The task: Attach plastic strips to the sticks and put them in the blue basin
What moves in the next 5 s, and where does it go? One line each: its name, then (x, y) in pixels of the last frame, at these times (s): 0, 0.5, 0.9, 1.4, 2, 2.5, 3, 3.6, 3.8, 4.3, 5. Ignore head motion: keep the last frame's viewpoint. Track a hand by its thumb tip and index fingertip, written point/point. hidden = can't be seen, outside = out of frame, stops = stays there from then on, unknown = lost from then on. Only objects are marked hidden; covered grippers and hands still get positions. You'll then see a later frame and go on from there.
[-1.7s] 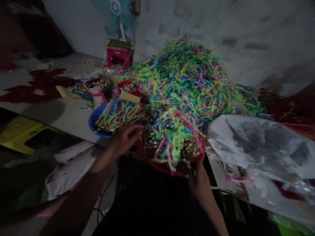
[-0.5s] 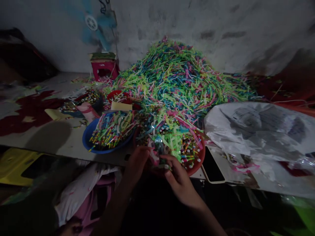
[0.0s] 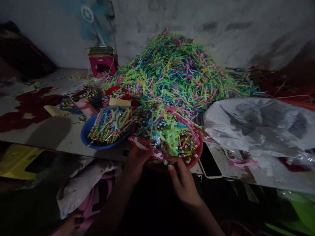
pink plastic strip: (146, 147) (147, 149) (145, 149) (147, 150) (149, 153) (136, 144) (114, 113) hidden hidden hidden hidden
shiny striped stick: (169, 163) (168, 164) (167, 165) (167, 166) (166, 168) (149, 159) (104, 128) hidden hidden hidden hidden
light blue plastic strip: hidden hidden hidden hidden hidden hidden hidden (149, 137) (146, 144) (161, 153) (152, 162)
shiny striped stick with blue tip: hidden hidden hidden hidden hidden hidden hidden (186, 153) (181, 158) (188, 155) (177, 166)
left hand: (154, 148)/(151, 141) (156, 149)/(151, 144) (155, 149)/(150, 145) (156, 151)/(152, 146) (158, 154)/(154, 150) (143, 146)/(142, 139) (123, 125)/(120, 114) (148, 136)/(147, 136) (137, 136)/(141, 141) (152, 161)/(153, 150) (153, 159)/(153, 151)
right hand: (169, 166)/(166, 162) (169, 166)/(165, 163) (169, 168)/(162, 161) (169, 169)/(162, 163) (168, 171)/(162, 167) (174, 166)/(171, 161) (184, 155)/(184, 149) (186, 155)/(185, 150) (179, 162)/(176, 156) (184, 157)/(181, 152) (170, 163)/(170, 164)

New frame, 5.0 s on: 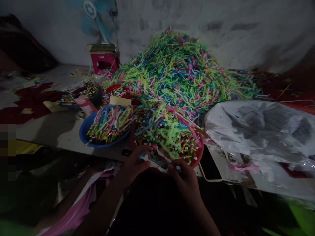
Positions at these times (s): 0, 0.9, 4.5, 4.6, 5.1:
light blue plastic strip: (152, 163) (150, 154) hidden hidden hidden
shiny striped stick with blue tip: (177, 168) (170, 173) hidden hidden hidden
left hand: (152, 160)/(152, 151) (158, 156)/(153, 145) outside/(15, 132) unknown
right hand: (170, 164)/(170, 166) (170, 175)/(168, 170) unknown

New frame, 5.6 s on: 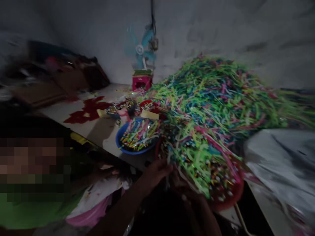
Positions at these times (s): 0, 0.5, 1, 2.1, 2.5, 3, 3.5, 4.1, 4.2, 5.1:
light blue plastic strip: (169, 155) (174, 165) (168, 164) (164, 170) (141, 119) hidden hidden hidden hidden hidden
shiny striped stick with blue tip: hidden (192, 188) (185, 185) (174, 191) (134, 133) hidden hidden hidden hidden hidden
pale green plastic strip: hidden hidden hidden hidden hidden hidden (168, 135) (158, 165) (158, 164) (159, 177)
shiny striped stick: hidden hidden hidden hidden hidden (212, 183) (233, 187) (184, 190) (185, 189) (176, 201)
left hand: (175, 166)/(176, 170) (177, 166)/(176, 156) (174, 167)/(172, 157) (171, 177)/(173, 166) (141, 127)/(138, 118) (180, 144)/(177, 136) (170, 144)/(171, 142) (166, 165)/(167, 162) (166, 165)/(168, 161) (170, 183)/(172, 180)
right hand: (188, 203)/(184, 196) (193, 193)/(193, 187) (186, 190)/(185, 187) (174, 201)/(172, 188) (221, 186)/(218, 182) (210, 181)/(210, 176) (226, 191)/(231, 186) (180, 190)/(180, 185) (179, 189)/(181, 185) (177, 206)/(173, 192)

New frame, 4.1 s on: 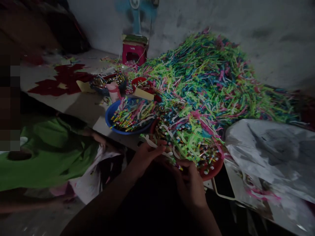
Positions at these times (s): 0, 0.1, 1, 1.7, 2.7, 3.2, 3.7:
pale green plastic strip: (157, 146) (156, 145) (156, 157) (136, 103) hidden hidden hidden
shiny striped stick: (180, 168) (181, 167) (172, 177) (126, 117) hidden hidden hidden
pale yellow-green plastic strip: hidden hidden hidden hidden (170, 130) (171, 150) (169, 150)
shiny striped stick with white tip: hidden hidden hidden hidden (214, 171) (193, 175) (182, 170)
left hand: (166, 146)/(165, 143) (166, 146)/(166, 142) (168, 163)/(169, 160) (135, 107)/(134, 100) (167, 132)/(169, 132) (175, 149)/(174, 136) (176, 151)/(173, 141)
right hand: (176, 168)/(176, 163) (176, 167)/(177, 164) (173, 181)/(167, 169) (215, 173)/(210, 167) (214, 182)/(210, 173) (191, 177)/(184, 171) (181, 174)/(179, 164)

